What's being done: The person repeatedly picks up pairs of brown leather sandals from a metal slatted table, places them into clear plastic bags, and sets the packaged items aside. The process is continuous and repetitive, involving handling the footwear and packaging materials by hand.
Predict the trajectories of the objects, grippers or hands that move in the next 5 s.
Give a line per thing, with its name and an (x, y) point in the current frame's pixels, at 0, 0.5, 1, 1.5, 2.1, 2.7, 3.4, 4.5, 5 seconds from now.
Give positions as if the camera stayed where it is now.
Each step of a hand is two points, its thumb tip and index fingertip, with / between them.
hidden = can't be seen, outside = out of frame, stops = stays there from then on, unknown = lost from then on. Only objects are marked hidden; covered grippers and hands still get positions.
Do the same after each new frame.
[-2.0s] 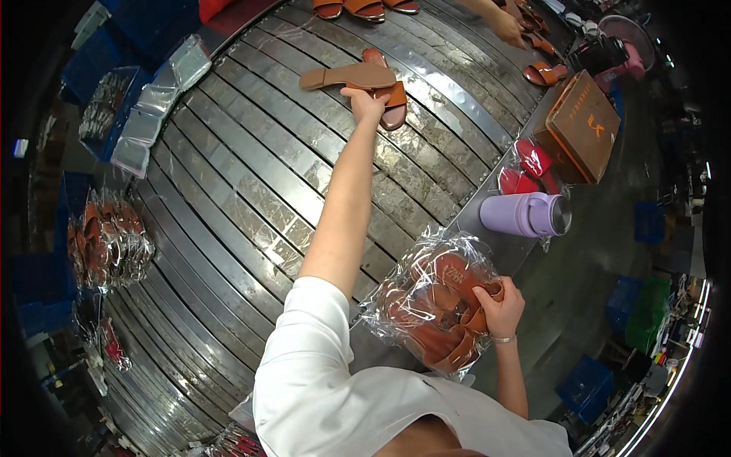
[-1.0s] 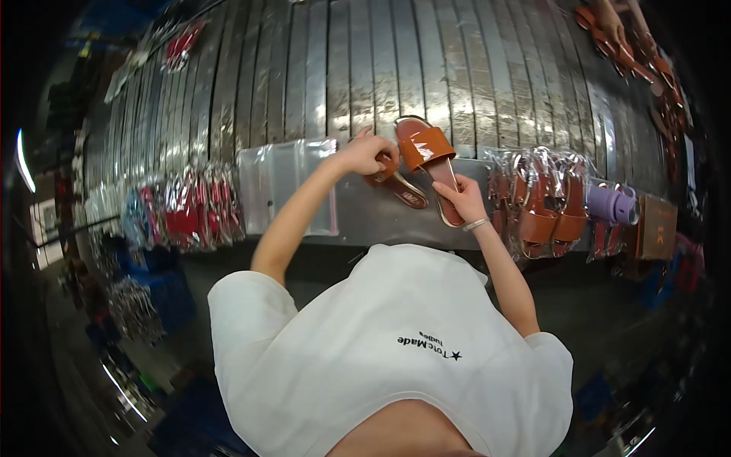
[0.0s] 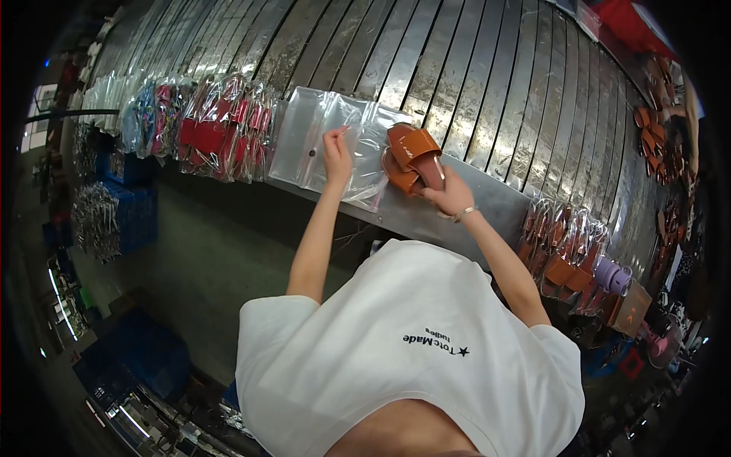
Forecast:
pair of brown sandals: (413, 160) (414, 137) (534, 134) (509, 147) (480, 151) (473, 156) (587, 259) (576, 249) (576, 249)
clear plastic bag: (363, 154) (405, 114) (546, 111) (504, 156) (474, 164) (468, 171) (582, 263) (576, 249) (576, 249)
pair of brown sandals: hidden hidden hidden hidden hidden hidden hidden (594, 125) (481, 191)
left hand: (349, 138)/(349, 134) (424, 143)/(433, 133) (478, 211)/(491, 200) (447, 234)/(462, 213) (444, 186)/(444, 192) (405, 195)/(412, 189) (538, 260)/(536, 264) (598, 129)/(593, 121) (484, 179)/(470, 154)
right hand: (422, 193)/(435, 175) (420, 168)/(428, 154) (526, 158)/(527, 153) (509, 162)/(508, 161) (468, 196)/(485, 179) (482, 291)/(481, 276) (597, 290)/(590, 279) (580, 277)/(595, 282) (485, 224)/(478, 221)

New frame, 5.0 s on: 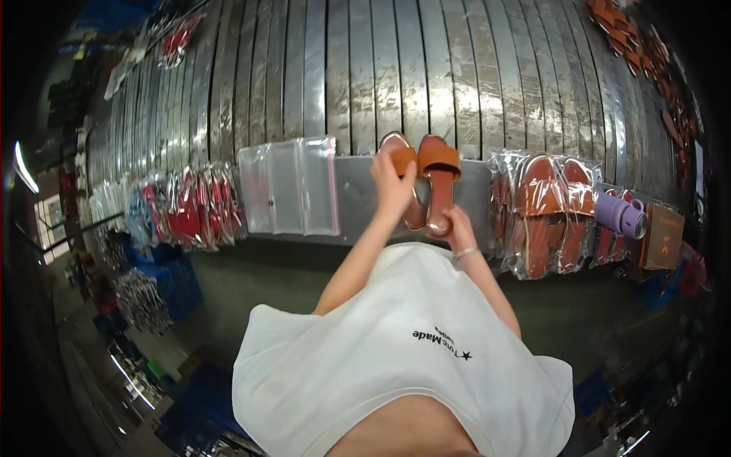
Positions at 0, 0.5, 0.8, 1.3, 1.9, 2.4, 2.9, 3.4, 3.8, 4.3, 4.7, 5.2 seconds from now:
pair of brown sandals: (420, 181) (394, 154) (388, 132) (372, 171) (337, 161) (370, 123) (439, 133) (418, 145) (414, 151) (420, 178) (402, 180) (564, 221)
clear plastic bag: (304, 187) (304, 187) (304, 187) (305, 185) (281, 235) (317, 117) (428, 156) (417, 171) (408, 191) (419, 193) (401, 193) (563, 216)
left hand: (419, 167)/(395, 149) (376, 147)/(362, 150) (355, 147)/(366, 135) (307, 182)/(306, 177) (314, 176)/(308, 168) (375, 205)/(385, 194) (404, 237)/(416, 214) (402, 198)/(401, 195) (377, 210)/(389, 216) (394, 227)/(399, 235) (410, 177)/(396, 151) (372, 227)/(392, 225)
right hand: (445, 209)/(440, 207) (398, 180)/(402, 166) (397, 159)/(402, 145) (384, 180)/(397, 167) (327, 173)/(332, 156) (379, 142)/(387, 141) (440, 163)/(442, 164) (437, 197)/(445, 178) (418, 250)/(423, 245) (458, 256)/(462, 256) (428, 227)/(430, 225) (449, 232)/(440, 221)

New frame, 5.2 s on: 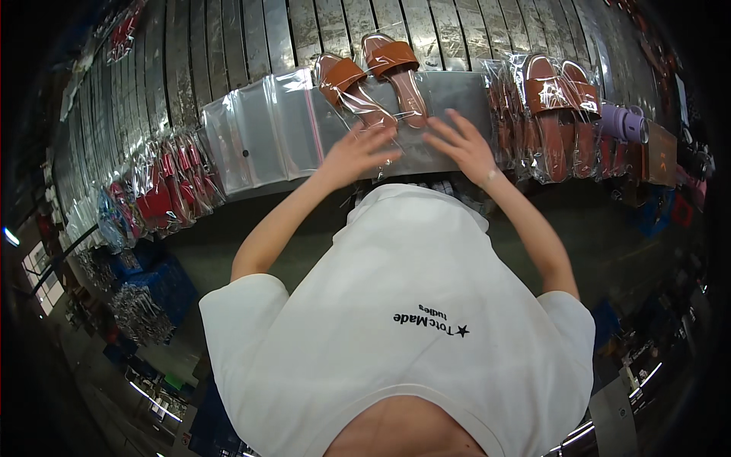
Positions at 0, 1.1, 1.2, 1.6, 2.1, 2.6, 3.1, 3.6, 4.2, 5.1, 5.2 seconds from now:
pair of brown sandals: hidden outside outside (396, 71) (336, 83) (312, 158) (353, 25) (399, 76) (404, 60) (350, 64) (350, 65)
clear plastic bag: hidden hidden hidden (281, 125) (281, 125) (262, 141) (350, 29) (397, 69) (400, 72) (355, 80) (352, 82)
clear plastic bag: hidden hidden hidden hidden hidden hidden outside (368, 20) (376, 21) (345, 19) (344, 20)
left hand: (365, 156)/(388, 149) outside outside (345, 65)/(342, 46) (294, 105)/(284, 104) (272, 128)/(272, 124) (388, 132)/(371, 108) (409, 126)/(404, 120) (369, 114)/(374, 119) (339, 128)/(346, 131) (334, 133)/(342, 136)
right hand: (453, 148)/(442, 136) (538, 87)/(524, 80) (513, 91)/(499, 85) (429, 86)/(425, 71) (355, 105)/(358, 90) (337, 145)/(350, 130) (376, 50)/(386, 51) (412, 115)/(434, 75) (402, 115)/(401, 90) (354, 100)/(358, 105) (355, 99)/(356, 104)

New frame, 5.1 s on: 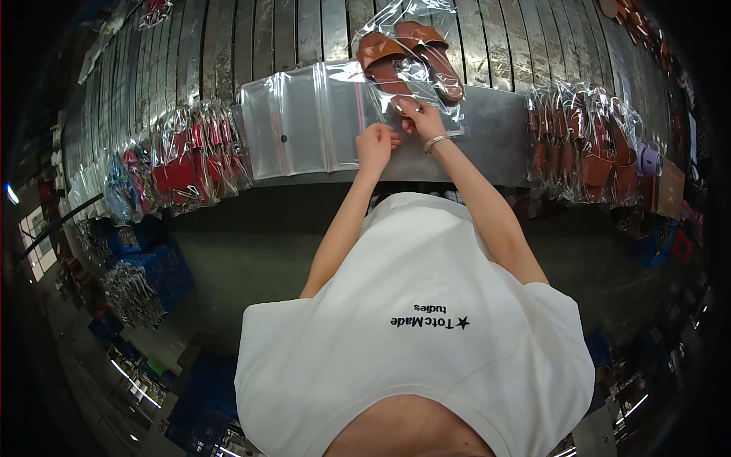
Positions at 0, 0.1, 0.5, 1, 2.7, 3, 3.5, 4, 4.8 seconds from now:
pair of brown sandals: (409, 66) (409, 67) (598, 135) stops
clear plastic bag: (413, 82) (410, 84) (405, 90) (591, 126) stops
pair of brown sandals: hidden hidden hidden hidden outside outside outside (500, 45) (444, 125)
clear plastic bag: (405, 23) (405, 23) (403, 24) (403, 24) (384, 16) (324, 70) (323, 105) (342, 117) (342, 117)
left hand: (385, 128)/(390, 131) (379, 132)/(385, 136) (373, 132)/(382, 136) (359, 144)/(361, 130) (389, 30)/(388, 17) (355, 92)/(348, 57) (339, 121)/(316, 94) (433, 114)/(400, 86) (387, 112)/(412, 93)
right hand: (404, 102)/(405, 108) (405, 101)/(404, 106) (383, 136)/(392, 128) (501, 195)/(498, 181) outside outside outside (537, 21)/(533, 36) (462, 141)/(453, 135)

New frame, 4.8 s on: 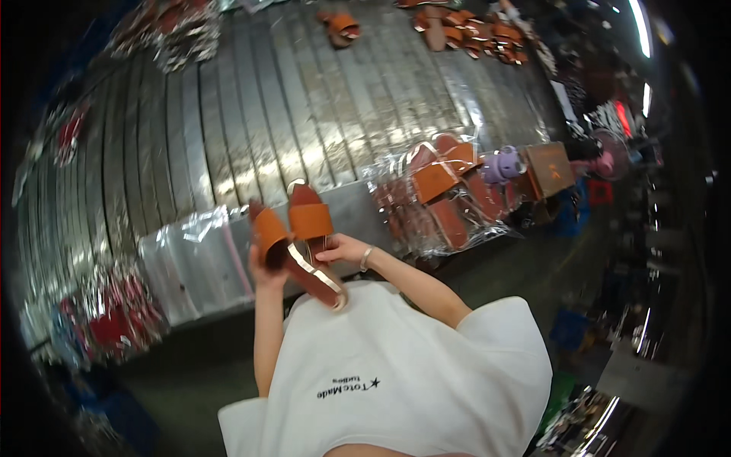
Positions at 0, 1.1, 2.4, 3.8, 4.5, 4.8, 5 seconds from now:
pair of brown sandals: (297, 242) (334, 221) (298, 250) (295, 183) (292, 195) (294, 215) (298, 187)
clear plastic bag: (219, 257) (212, 245) (248, 256) (299, 201) (297, 210) (295, 226) (294, 192)
left hand: (245, 250)/(262, 225) (185, 235)/(184, 230) (250, 239)/(249, 233) (297, 244)/(297, 243) (274, 262)/(275, 252) (266, 241)/(269, 251) (284, 212)/(266, 219)
right hand: (318, 248)/(312, 244) (347, 235)/(359, 224) (320, 262)/(330, 246) (323, 232)/(324, 216) (356, 244)/(348, 238) (328, 232)/(327, 235) (331, 209)/(345, 176)

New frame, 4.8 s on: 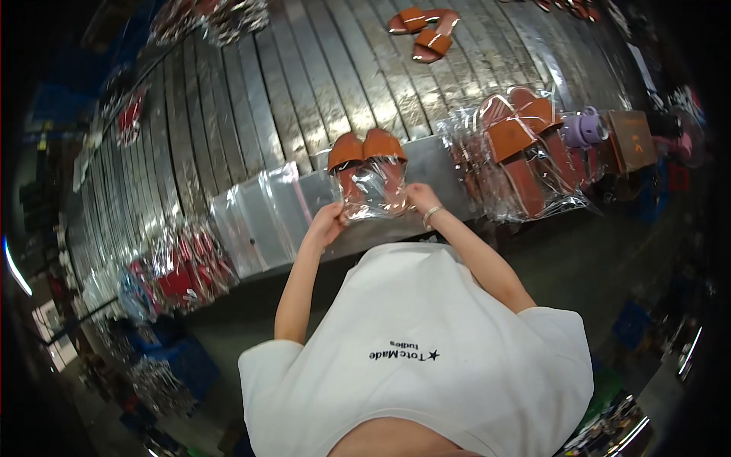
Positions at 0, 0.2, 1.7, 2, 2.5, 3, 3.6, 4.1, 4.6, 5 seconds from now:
pair of brown sandals: (368, 169) (366, 141) (537, 160) stops
clear plastic bag: (369, 181) (362, 146) (536, 155) stops
pair of brown sandals: (426, 33) (426, 33) (376, 174) (368, 189) (319, 180) (305, 228) (316, 121) (367, 162) (356, 153) (356, 153)
clear plastic bag: hidden hidden (278, 213) (278, 213) (275, 221) (259, 228) (316, 128) (373, 174) (370, 170) (366, 171)
left hand: (339, 195)/(342, 205) (353, 166)/(335, 174) (350, 157)/(344, 143) (348, 187)/(325, 177) (284, 201)/(279, 197) (267, 218)/(267, 212) (346, 198)/(329, 183) (377, 204)/(375, 194) (350, 220)/(362, 221) (334, 225)/(343, 214)
right hand: (403, 187)/(403, 190) (403, 163)/(416, 129) (390, 196)/(384, 195) (395, 200)/(401, 196) (344, 200)/(349, 179) (325, 224)/(329, 206) (340, 144)/(349, 136) (393, 190)/(407, 155) (370, 233)/(373, 226) (459, 218)/(451, 209)

